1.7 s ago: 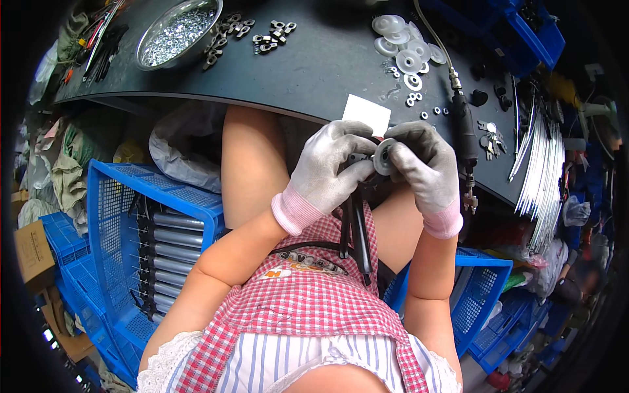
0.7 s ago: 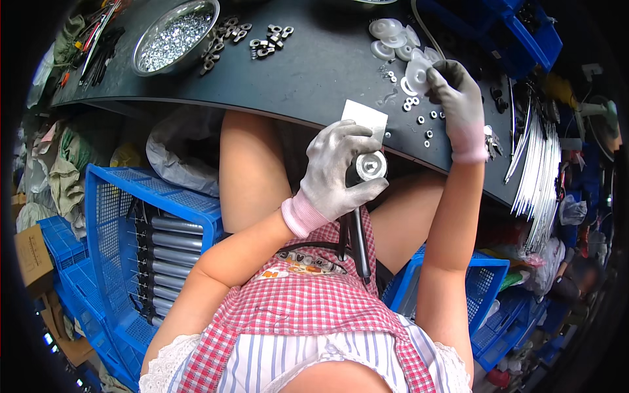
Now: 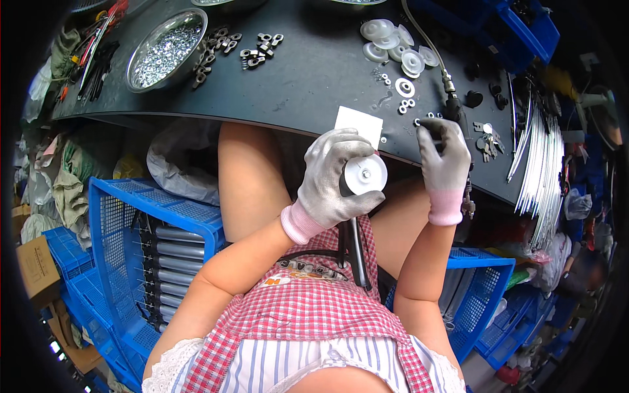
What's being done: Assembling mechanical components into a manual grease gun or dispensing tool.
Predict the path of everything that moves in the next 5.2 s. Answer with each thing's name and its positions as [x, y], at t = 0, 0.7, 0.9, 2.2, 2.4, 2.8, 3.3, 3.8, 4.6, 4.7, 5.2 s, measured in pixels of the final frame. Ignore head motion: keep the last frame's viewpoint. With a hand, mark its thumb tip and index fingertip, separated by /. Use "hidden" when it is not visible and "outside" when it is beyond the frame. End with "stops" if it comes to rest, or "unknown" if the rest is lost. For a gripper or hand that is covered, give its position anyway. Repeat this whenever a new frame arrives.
small steel hex nut: [417, 122] [396, 137] [370, 172] [373, 173] stops
left hand: [379, 196]/[367, 151] [383, 197]/[367, 154] [385, 191]/[371, 152] [380, 203]/[372, 144] [380, 201]/[372, 146] [374, 203]/[370, 143] [377, 200]/[368, 146] [374, 200]/[357, 124] [370, 198]/[356, 129] [372, 198]/[357, 129] [376, 198]/[364, 131]
right hand: [421, 131]/[423, 122] [395, 141]/[399, 126] [379, 176]/[384, 161] [384, 181]/[381, 161] [380, 181]/[377, 161] [383, 178]/[378, 163] [384, 183]/[372, 166] [397, 188]/[378, 132] [427, 188]/[396, 124] [415, 182]/[392, 134] [387, 189]/[390, 156]

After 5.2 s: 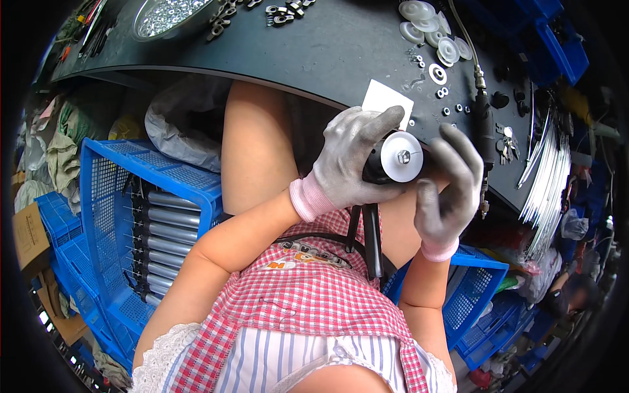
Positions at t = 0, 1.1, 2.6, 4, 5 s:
left hand: [397, 184]/[401, 112] [394, 185]/[394, 105] [413, 185]/[396, 94] stops
right hand: [415, 177]/[425, 143] [466, 183]/[434, 129] [391, 178]/[413, 126] [409, 170]/[416, 145] [411, 168]/[416, 145]

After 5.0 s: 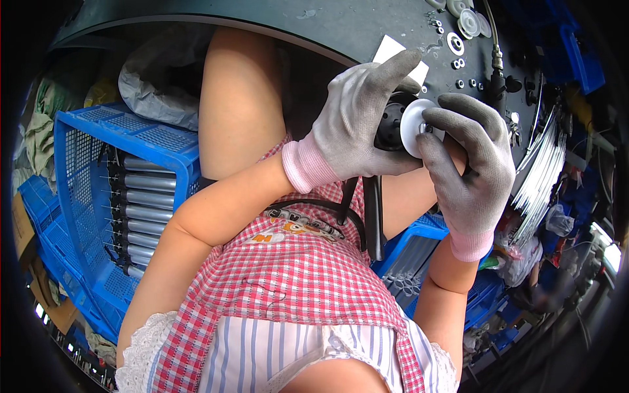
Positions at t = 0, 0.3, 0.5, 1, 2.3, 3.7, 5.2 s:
white plastic piston disc: [419, 129] [421, 128] [424, 129] [423, 130] [419, 125] [407, 124] [413, 129]
left hand: [417, 159]/[415, 54] [418, 159]/[416, 56] [419, 159]/[417, 58] [418, 156]/[429, 70] [407, 151]/[411, 54] [402, 156]/[422, 77] [410, 160]/[431, 90]
right hand: [424, 141]/[434, 117] [435, 139]/[440, 122] [435, 141]/[443, 127] [428, 143]/[438, 124] [450, 130]/[433, 80] [426, 126]/[431, 109] [432, 148]/[440, 125]

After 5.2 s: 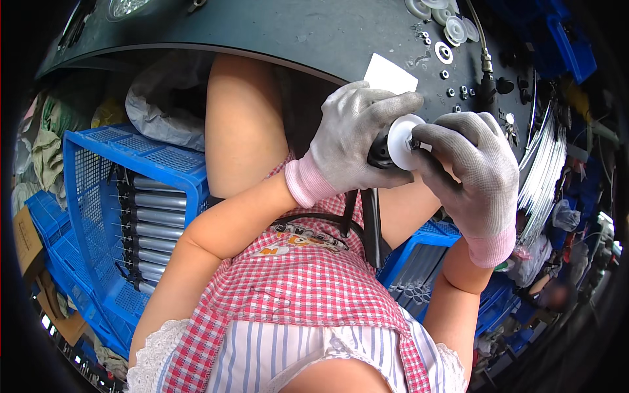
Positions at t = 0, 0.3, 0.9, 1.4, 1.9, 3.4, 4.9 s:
black gun handle with plunger rod: [379, 152] [380, 152] [376, 147] [375, 145] [373, 148] [373, 146] [472, 230]
white plastic piston disc: [406, 141] [409, 142] [405, 141] [404, 138] [403, 142] [402, 137] [550, 300]
left hand: [406, 171]/[418, 103] [405, 172]/[418, 102] [400, 176]/[401, 84] [398, 173]/[402, 85] [401, 167]/[403, 91] [397, 176]/[400, 86] [437, 240]/[422, 235]
right hand: [423, 158]/[428, 136] [428, 151]/[433, 125] [474, 180]/[431, 104] [480, 174]/[432, 97] [419, 148]/[424, 115] [484, 192]/[449, 107] [417, 232]/[428, 233]

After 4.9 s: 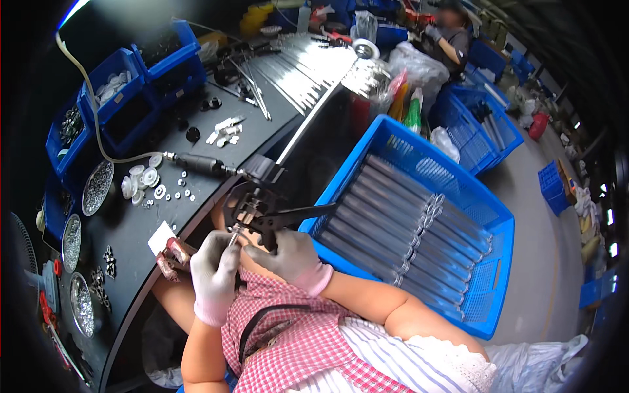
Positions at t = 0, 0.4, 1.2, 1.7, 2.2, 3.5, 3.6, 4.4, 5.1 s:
black gun handle with plunger rod: [255, 195] [198, 244] [171, 270] [182, 310] [148, 347] [151, 299] [148, 297] [176, 278] [101, 343]
white plastic piston disc: [366, 50] [307, 50] [183, 76] [213, 83] hidden hidden hidden hidden hidden
silver metal barrel tube: hidden hidden [463, 125] [291, 38] [300, 71] [251, 66] [248, 79] [202, 184] [58, 283]
left hand: [228, 243]/[232, 251] [186, 280]/[199, 275] [175, 312]/[188, 320] [188, 350]/[185, 343] [154, 379]/[138, 369] [146, 333]/[144, 331] [144, 332]/[143, 328] [165, 305]/[177, 316] [89, 319]/[72, 307]
right hand: [248, 249]/[266, 233] [357, 240]/[357, 234] [495, 133]/[497, 129] [353, 2]/[328, 3] [336, 25]/[311, 28] [272, 65]/[244, 74] [267, 69]/[236, 83] [206, 255]/[163, 215] [303, 183]/[305, 187]

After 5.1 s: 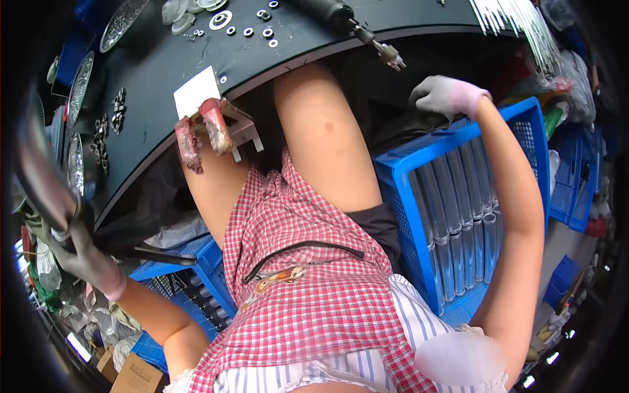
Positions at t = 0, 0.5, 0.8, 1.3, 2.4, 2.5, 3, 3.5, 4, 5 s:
black gun handle with plunger rod: [84, 241] [140, 308] [134, 286] [166, 239] [138, 256] [139, 257] [144, 240] [135, 264] [141, 323] [183, 312]
silver metal barrel tube: [39, 177] [31, 230] [32, 188] [227, 57] [253, 205] [254, 207] [251, 194] [163, 215] [117, 271] [157, 272]
black ribbed end cap: hidden hidden hidden [502, 118] [494, 173] [490, 178] [511, 162] [199, 378] [100, 327] [121, 255]
left hand: [72, 213]/[55, 199] [113, 301]/[100, 297] [112, 275]/[97, 274] [165, 227]/[139, 196] [151, 259]/[142, 219] [151, 261]/[144, 220] [156, 252]/[152, 207] [148, 266]/[127, 212] [138, 315]/[114, 290] [184, 299]/[155, 308]
right hand: [423, 104]/[418, 107] [349, 120]/[340, 110] [347, 95]/[349, 87] [507, 100]/[469, 83] [455, 194]/[496, 171] [452, 194]/[486, 180] [479, 245]/[465, 37] [527, 148]/outside unknown

